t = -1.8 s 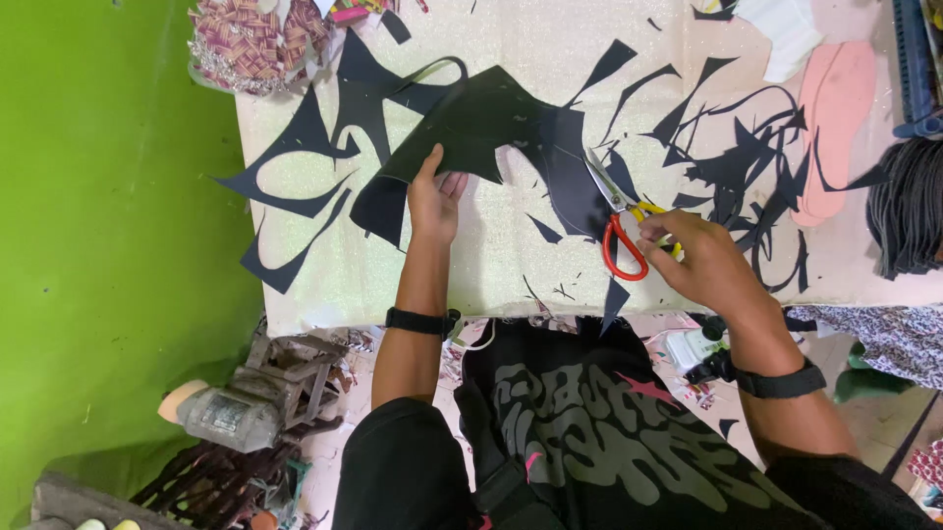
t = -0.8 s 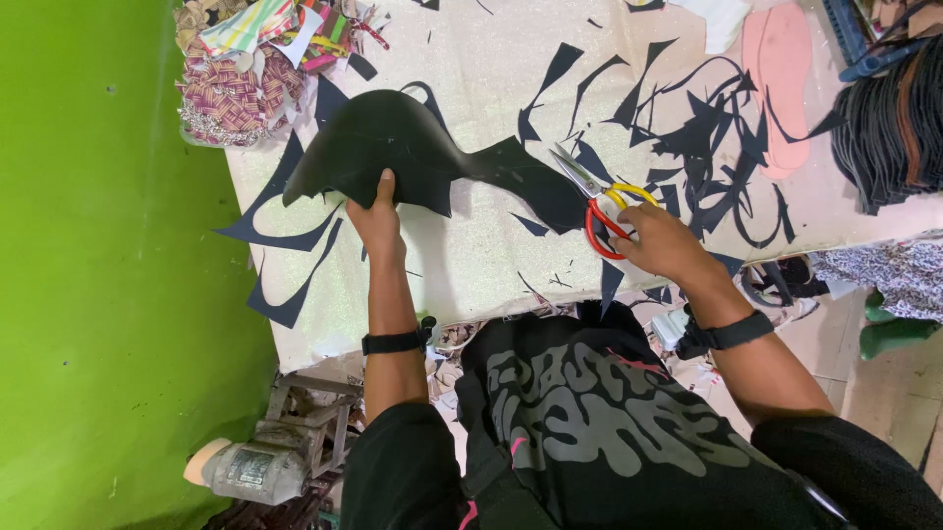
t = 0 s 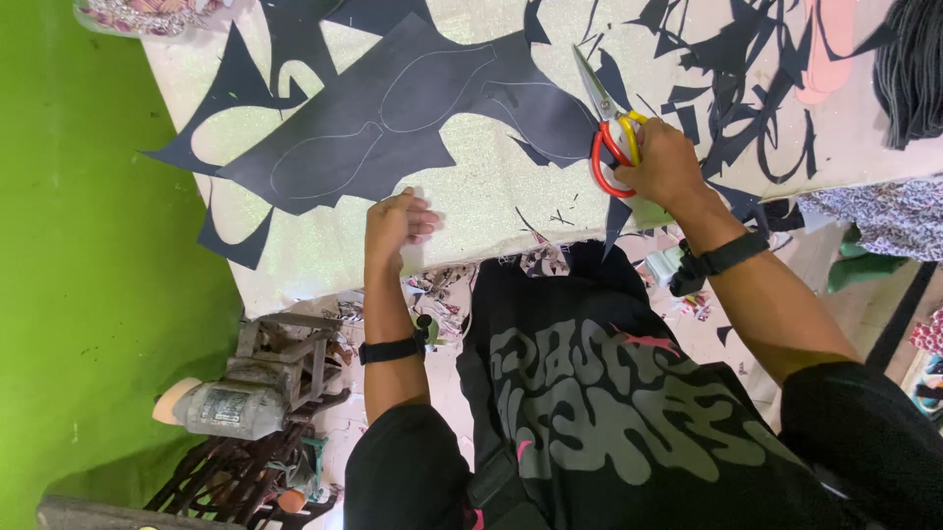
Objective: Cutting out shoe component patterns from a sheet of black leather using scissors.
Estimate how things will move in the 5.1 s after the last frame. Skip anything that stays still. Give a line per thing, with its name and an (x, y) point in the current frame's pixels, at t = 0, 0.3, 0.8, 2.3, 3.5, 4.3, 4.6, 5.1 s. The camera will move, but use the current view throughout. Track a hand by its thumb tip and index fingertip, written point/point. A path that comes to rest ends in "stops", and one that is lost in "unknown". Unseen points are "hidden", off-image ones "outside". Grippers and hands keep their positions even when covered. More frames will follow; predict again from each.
scissors with red and yellow handles: (611, 124) (627, 125) (627, 157) (656, 167) (594, 183) (608, 182) (619, 174) (615, 169)
large black leather sheet with traced outlines: (401, 112) (401, 112) (407, 112) (421, 103) (431, 115) (461, 90) (486, 66) (498, 58)
left hand: (412, 195)/(424, 203) (499, 170)/(494, 155) (528, 123)/(497, 117) (524, 112)/(496, 88) (551, 150)/(514, 115) (573, 154)/(529, 87) (579, 141)/(535, 66) (591, 144)/(546, 60)
right hand: (623, 178)/(644, 145) (629, 177)/(653, 152) (654, 195)/(652, 185) (682, 216)/(651, 178) (651, 232)/(592, 211) (628, 204)/(602, 214) (633, 191)/(614, 202) (631, 189)/(618, 202)

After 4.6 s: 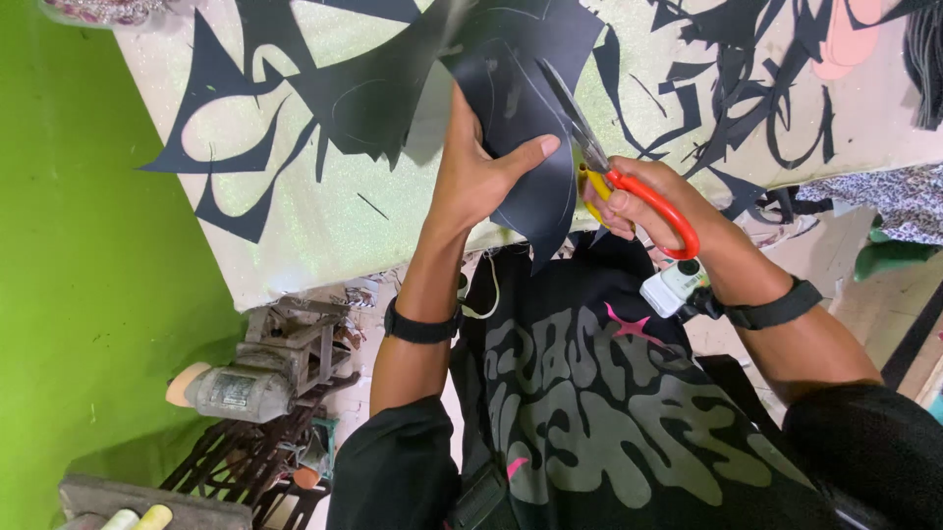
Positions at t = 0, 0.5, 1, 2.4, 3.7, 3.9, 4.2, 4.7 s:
scissors with red and yellow handles: (603, 169) (601, 165) (611, 155) (616, 157) (621, 148) stops
large black leather sheet with traced outlines: (449, 59) (458, 51) (474, 21) outside (543, 22) (544, 20) (546, 20) (557, 17)
left hand: (552, 139)/(503, 56) (560, 143)/(513, 51) (570, 143)/(522, 38) (558, 76)/(534, 8) (571, 93)/(549, 17) (571, 100)/(547, 19) (579, 101)/(554, 24) (581, 107)/(554, 21)
right hand: (607, 194)/(594, 201) (608, 189)/(599, 201) (613, 185)/(608, 198) (616, 188)/(615, 194) (618, 185)/(603, 177) (618, 181)/(604, 177) (620, 183)/(608, 184) (621, 181)/(595, 179)

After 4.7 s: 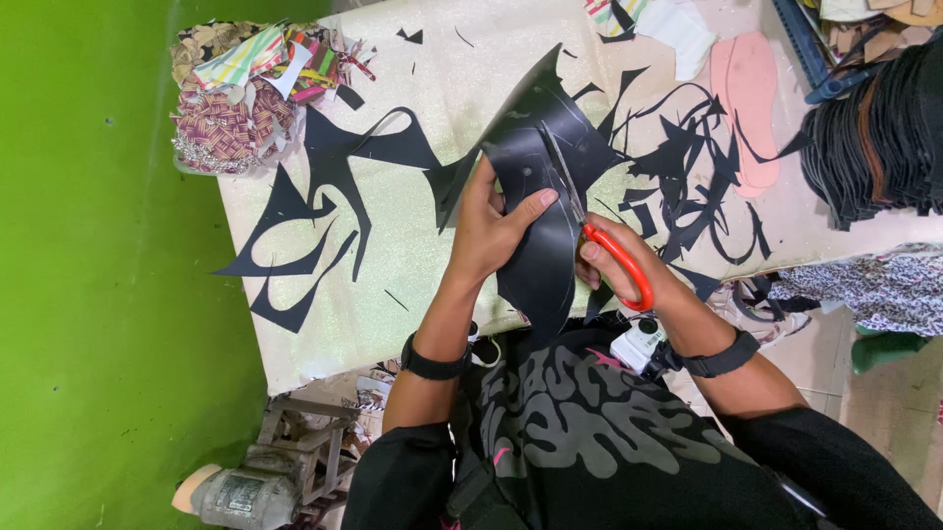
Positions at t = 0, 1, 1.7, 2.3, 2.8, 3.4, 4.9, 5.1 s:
scissors with red and yellow handles: (584, 224) (584, 225) (576, 227) (585, 242) (587, 232) (578, 235) (582, 277) (597, 241)
large black leather sheet with traced outlines: (530, 144) (536, 146) (523, 143) (543, 156) (546, 146) (539, 155) (542, 176) (559, 132)
left hand: (551, 196)/(530, 147) (519, 171)/(520, 153) (500, 154)/(504, 164) (515, 161)/(523, 160) (522, 160)/(530, 161) (517, 163)/(525, 156) (519, 197)/(522, 176) (533, 157)/(539, 147)
right hand: (585, 246)/(569, 250) (584, 249)/(588, 255) (574, 254)/(568, 254) (587, 260)/(572, 254) (592, 260)/(574, 252) (579, 262)/(567, 254) (589, 308)/(570, 284) (602, 270)/(584, 248)

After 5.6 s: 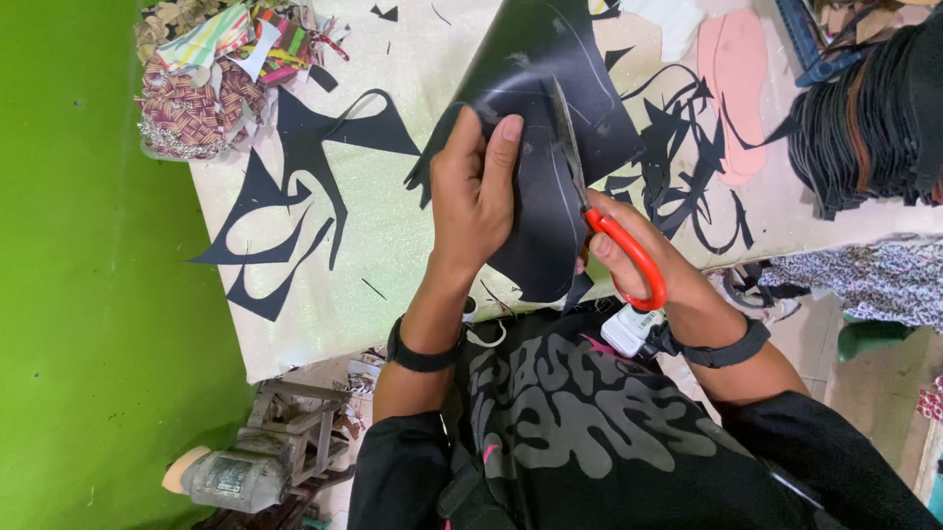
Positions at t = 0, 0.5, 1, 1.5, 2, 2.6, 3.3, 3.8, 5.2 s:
scissors with red and yellow handles: (589, 212) (581, 216) (572, 218) (586, 217) (600, 213) (629, 224) (630, 229) (635, 240) (574, 182)
large black leather sheet with traced outlines: (536, 106) (529, 100) (514, 112) (533, 127) (555, 128) (574, 149) (578, 156) (585, 172) (571, 89)
left hand: (513, 123)/(511, 141) (508, 125)/(506, 137) (490, 136)/(492, 151) (544, 168)/(509, 144) (555, 193)/(531, 102) (555, 210)/(569, 79) (540, 222)/(581, 87) (540, 232)/(595, 109) (510, 172)/(536, 150)
right hand: (602, 253)/(556, 229) (596, 252)/(553, 232) (584, 255)/(541, 240) (602, 246)/(582, 247) (623, 242)/(601, 244) (654, 267)/(599, 243) (654, 276)/(606, 248) (656, 283)/(609, 261) (575, 215)/(547, 206)

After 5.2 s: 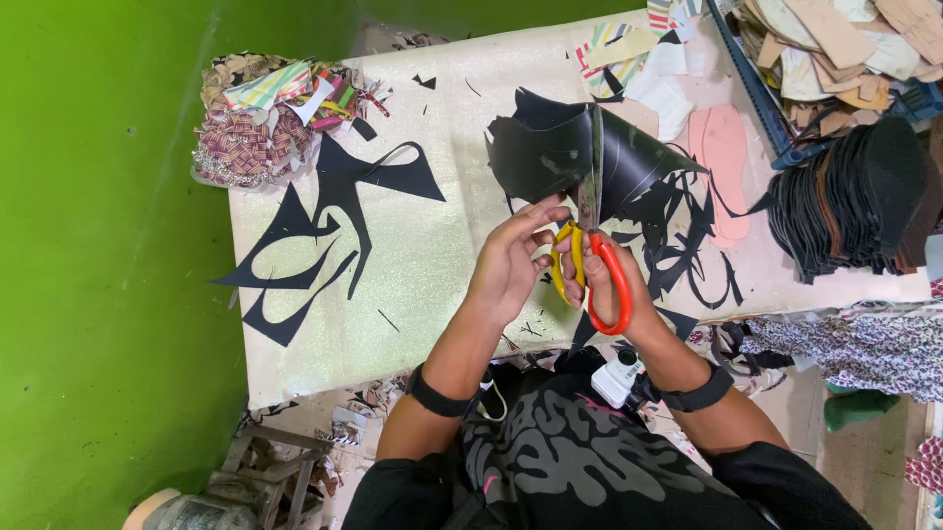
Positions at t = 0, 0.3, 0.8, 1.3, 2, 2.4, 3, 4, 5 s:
scissors with red and yellow handles: (589, 230) (579, 235) (568, 235) (595, 250) (588, 254) (584, 260) (583, 259) (574, 161) (604, 269)
large black leather sheet with traced outlines: (589, 155) (557, 158) (539, 172) (550, 187) (543, 213) (543, 215) (551, 211) (591, 146) (591, 146)
leaf-shaped black leather piece: hidden hidden hidden hidden hidden hidden hidden (470, 125) (509, 158)
left hand: (534, 217)/(556, 202) (506, 197)/(492, 184) (546, 177)/(533, 165) (556, 194)/(546, 177) (563, 221)/(551, 206) (560, 231)/(549, 216) (557, 233)/(548, 217) (545, 167)/(539, 145) (563, 219)/(556, 191)
right hand: (591, 256)/(562, 250) (569, 261)/(558, 250) (562, 263)/(550, 253) (631, 283)/(567, 271) (621, 281)/(553, 281) (611, 285)/(557, 281) (594, 280)/(556, 283) (591, 197)/(550, 197) (614, 312)/(581, 271)

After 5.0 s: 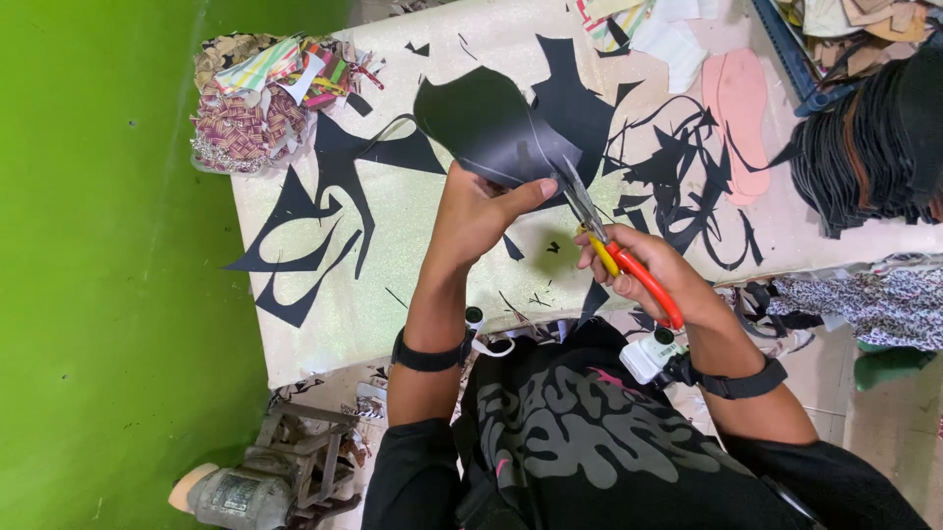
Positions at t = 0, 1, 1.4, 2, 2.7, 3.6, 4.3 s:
scissors with red and yellow handles: (601, 237) (708, 274) (738, 281) (721, 283) (738, 274) (647, 243) (590, 246)
leaf-shaped black leather piece: (489, 128) (604, 185) (625, 191) (646, 199) (662, 167) (547, 126) (492, 132)
left hand: (551, 189)/(542, 160) (670, 236)/(662, 224) (698, 243)/(688, 233) (716, 260)/(703, 237) (728, 252)/(712, 229) (593, 181)/(594, 190) (544, 193)/(544, 207)
right hand: (611, 283)/(580, 240) (751, 338)/(670, 282) (788, 338)/(694, 298) (765, 337)/(688, 298) (787, 334)/(693, 288) (672, 295)/(613, 253) (612, 313)/(559, 255)

